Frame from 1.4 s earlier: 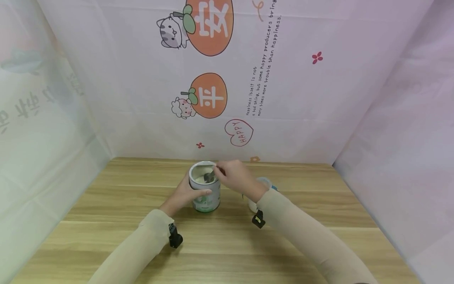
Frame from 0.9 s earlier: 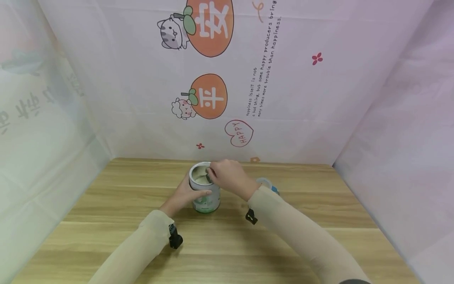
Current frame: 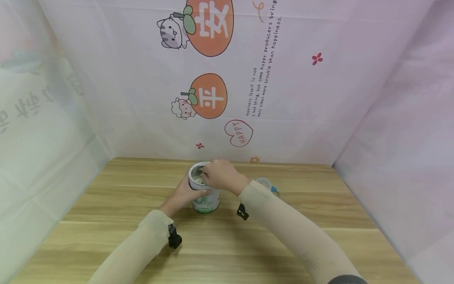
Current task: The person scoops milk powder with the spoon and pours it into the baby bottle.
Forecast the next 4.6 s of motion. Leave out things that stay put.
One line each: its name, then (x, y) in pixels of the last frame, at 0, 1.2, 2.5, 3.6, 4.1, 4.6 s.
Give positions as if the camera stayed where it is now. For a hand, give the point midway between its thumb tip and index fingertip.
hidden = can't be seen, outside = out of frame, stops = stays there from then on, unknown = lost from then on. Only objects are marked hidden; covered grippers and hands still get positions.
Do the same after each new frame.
metal measuring spoon: (201, 173) (203, 178) (213, 169) (221, 165) (229, 168) (240, 168)
right hand: (212, 177) (211, 174) (227, 167) (236, 163) (245, 164) (256, 166)

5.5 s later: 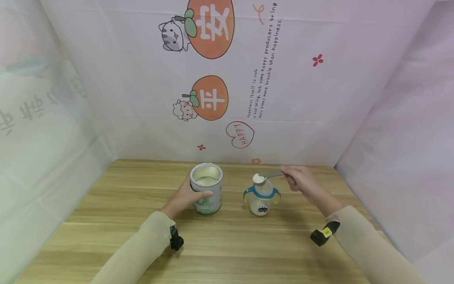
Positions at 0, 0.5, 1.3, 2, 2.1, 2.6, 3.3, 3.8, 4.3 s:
metal measuring spoon: (270, 176) (276, 176) (275, 179) (271, 185) (271, 186) (270, 188) (271, 188) (272, 188) (273, 183)
right hand: (285, 173) (291, 173) (289, 176) (283, 186) (283, 188) (282, 193) (283, 197) (285, 196) (289, 191)

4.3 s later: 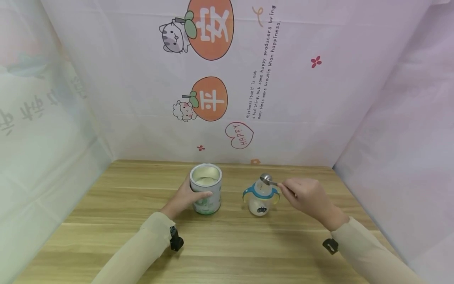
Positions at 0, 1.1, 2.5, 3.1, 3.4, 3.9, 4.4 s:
metal measuring spoon: (272, 183) (272, 180) (257, 168) (236, 166) (228, 166) (219, 168) (212, 173)
right hand: (287, 190) (288, 179) (274, 169) (253, 163) (246, 163) (234, 165) (221, 169)

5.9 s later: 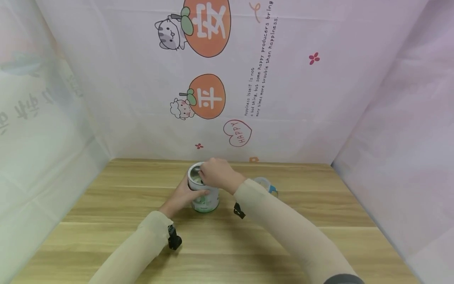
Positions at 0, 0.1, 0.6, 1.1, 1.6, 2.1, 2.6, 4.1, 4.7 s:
metal measuring spoon: (200, 173) (200, 173) (199, 174) (198, 179) (198, 177) (202, 176) (208, 173) (212, 168) (216, 167)
right hand: (209, 175) (208, 175) (207, 176) (206, 177) (206, 174) (213, 172) (220, 168) (226, 165) (231, 163)

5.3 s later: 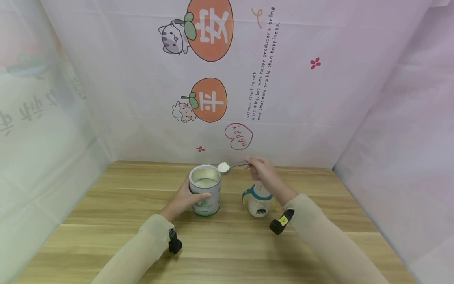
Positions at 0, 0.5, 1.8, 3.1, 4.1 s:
metal measuring spoon: (234, 166) (250, 167) (274, 181) (269, 187) (269, 191)
right hand: (250, 163) (267, 166) (290, 179) (282, 190) (279, 198)

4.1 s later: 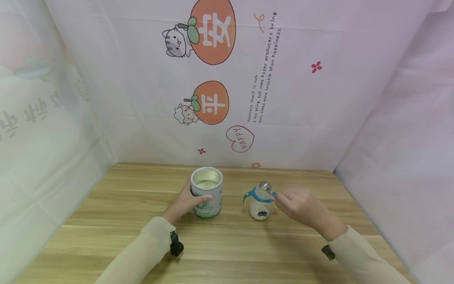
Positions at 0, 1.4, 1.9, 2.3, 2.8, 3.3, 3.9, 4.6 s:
metal measuring spoon: (271, 192) (274, 186) (274, 182) (273, 182) (269, 178) (252, 172) (233, 171) (222, 173)
right hand: (281, 200) (287, 192) (290, 183) (289, 182) (284, 177) (267, 172) (249, 169) (236, 170)

